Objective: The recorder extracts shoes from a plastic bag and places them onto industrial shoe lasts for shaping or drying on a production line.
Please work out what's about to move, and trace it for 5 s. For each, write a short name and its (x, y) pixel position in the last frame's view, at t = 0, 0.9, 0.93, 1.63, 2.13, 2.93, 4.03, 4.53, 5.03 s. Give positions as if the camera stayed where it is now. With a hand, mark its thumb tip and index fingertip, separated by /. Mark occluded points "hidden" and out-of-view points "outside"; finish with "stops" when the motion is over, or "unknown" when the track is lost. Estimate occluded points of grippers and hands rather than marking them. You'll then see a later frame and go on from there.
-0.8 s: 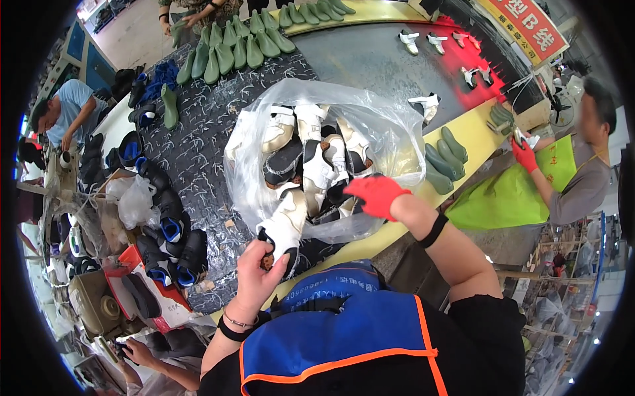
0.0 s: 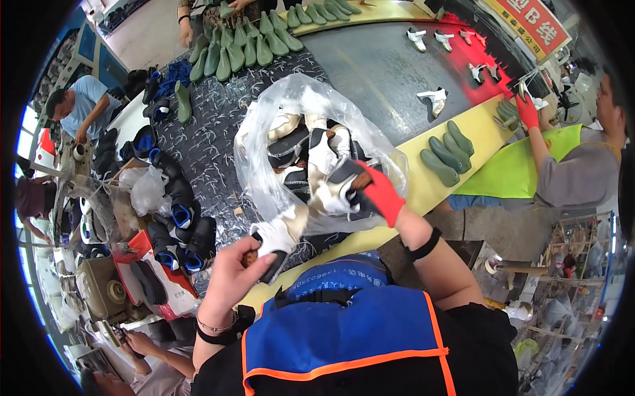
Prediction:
white and beige shoe upper: (278, 238) (427, 305) (429, 309) (463, 311) (449, 307) (431, 299) (376, 217) (389, 240) (370, 256)
white and beige shoe upper: (339, 190) (440, 286) (441, 291) (475, 313) (479, 282) (456, 281) (377, 185) (381, 207) (361, 229)
white and beige shoe upper: hidden (475, 380) (475, 380) (475, 380) (475, 380) (475, 380) (476, 382) (518, 308) (436, 85)
white and beige shoe upper: hidden outside outside outside outside outside (446, 372) (457, 352) (427, 151)
left hand: (272, 258)/(261, 257) (414, 297)/(442, 293) (416, 300)/(443, 297) (458, 321)/(457, 313) (423, 303)/(432, 303) (408, 290)/(414, 290) (357, 222)/(362, 211) (362, 248)/(368, 238) (344, 263)/(348, 260)
right hand: (353, 189)/(350, 163) (433, 298)/(439, 280) (433, 301)/(440, 283) (461, 332)/(487, 317) (479, 301)/(489, 295) (462, 317)/(466, 313) (477, 377)/(479, 386) (501, 337)/(518, 333) (467, 143)/(480, 132)

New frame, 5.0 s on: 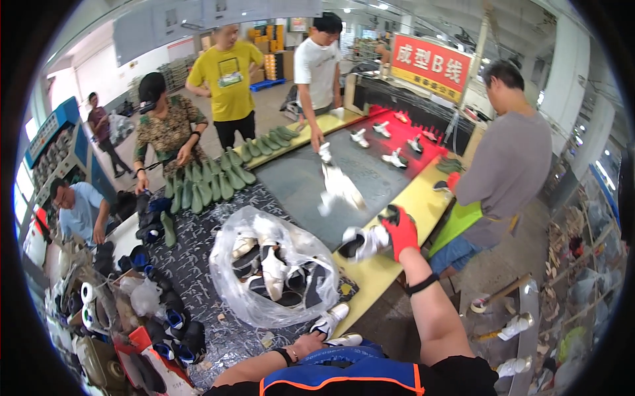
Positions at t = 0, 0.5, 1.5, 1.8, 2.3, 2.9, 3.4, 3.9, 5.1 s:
white and beige shoe upper: (344, 341) (368, 355) (424, 383) hidden outside outside stops
white and beige shoe upper: (329, 321) (333, 324) (431, 350) (404, 356) (419, 348) (425, 347) (423, 354) (438, 365) outside
white and beige shoe upper: (340, 188) (354, 160) stops
white and beige shoe upper: (367, 241) (335, 228) stops
left hand: (321, 351)/(326, 348) (324, 349)/(327, 345) (392, 371)/(409, 366) (386, 362)/(400, 358) (390, 356)/(405, 352) (398, 360)/(410, 356) (414, 384)/(417, 384) (400, 369)/(404, 369) (393, 346)/(396, 344)
right hand: (383, 220)/(393, 206) (377, 227)/(380, 218) (435, 388)/(440, 383) unknown

